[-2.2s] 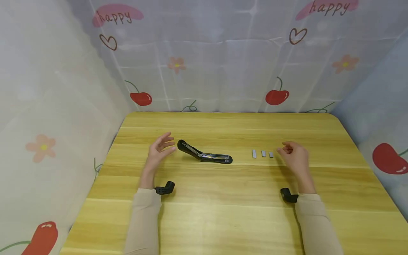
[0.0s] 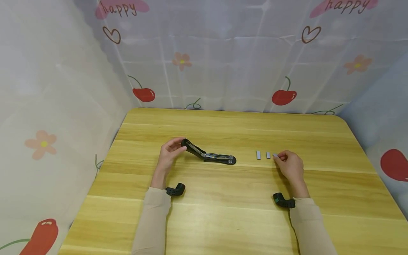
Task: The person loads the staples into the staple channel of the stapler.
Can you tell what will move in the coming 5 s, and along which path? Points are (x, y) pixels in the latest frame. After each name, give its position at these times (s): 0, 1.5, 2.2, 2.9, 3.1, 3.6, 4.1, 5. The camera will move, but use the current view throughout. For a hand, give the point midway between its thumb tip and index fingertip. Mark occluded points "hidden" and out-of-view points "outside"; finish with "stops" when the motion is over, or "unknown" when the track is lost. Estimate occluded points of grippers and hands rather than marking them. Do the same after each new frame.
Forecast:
short silver staple strip: (275, 156) (279, 149) (269, 144) (252, 141) (248, 141) (235, 142) (224, 146) (214, 153)
right hand: (278, 157) (282, 150) (273, 144) (255, 142) (251, 141) (238, 142) (226, 146) (216, 153)

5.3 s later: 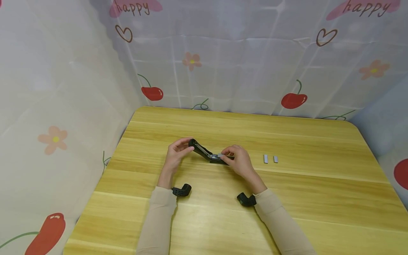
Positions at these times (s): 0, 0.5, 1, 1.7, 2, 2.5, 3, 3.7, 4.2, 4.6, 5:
right hand: (223, 156) (222, 157) (221, 157) (221, 157) (220, 157) (221, 157) (236, 151) (275, 153) (280, 155) (278, 158) (278, 160)

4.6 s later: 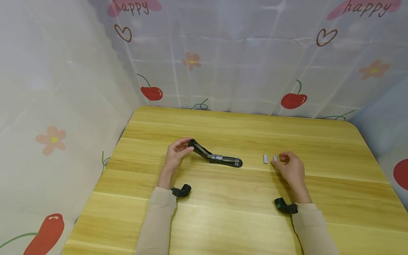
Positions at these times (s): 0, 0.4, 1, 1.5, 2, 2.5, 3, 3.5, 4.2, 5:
medium silver staple strip: (275, 159) (276, 159) (275, 158) (275, 157) (276, 157) (278, 155) (279, 153) (277, 151) (267, 146) (252, 145)
right hand: (278, 158) (278, 160) (278, 160) (279, 160) (280, 158) (282, 157) (283, 155) (281, 152) (271, 147) (256, 145)

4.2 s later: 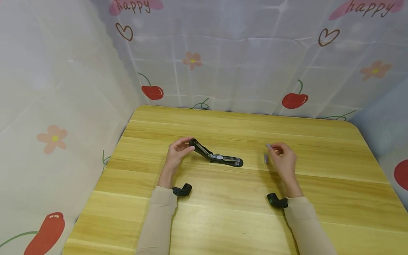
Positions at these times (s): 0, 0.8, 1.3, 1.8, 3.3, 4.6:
medium silver staple strip: (268, 146) (253, 144) (245, 145) (237, 148) (227, 156) (226, 158)
right hand: (272, 147) (257, 145) (249, 146) (240, 148) (231, 157) (229, 158)

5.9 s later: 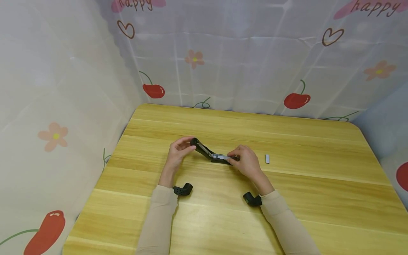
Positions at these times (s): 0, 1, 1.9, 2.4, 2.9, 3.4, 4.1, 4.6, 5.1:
right hand: (228, 158) (230, 159) (257, 155) (268, 155) (270, 156) stops

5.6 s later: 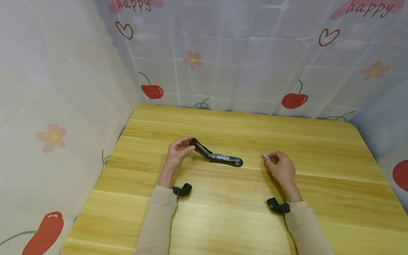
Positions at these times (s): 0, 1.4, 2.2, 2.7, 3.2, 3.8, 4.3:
long silver staple strip: (265, 156) (262, 152) (250, 149) (244, 151) (239, 154) (236, 156) (235, 158)
right hand: (269, 158) (266, 154) (255, 151) (247, 152) (242, 154) (239, 156) (237, 158)

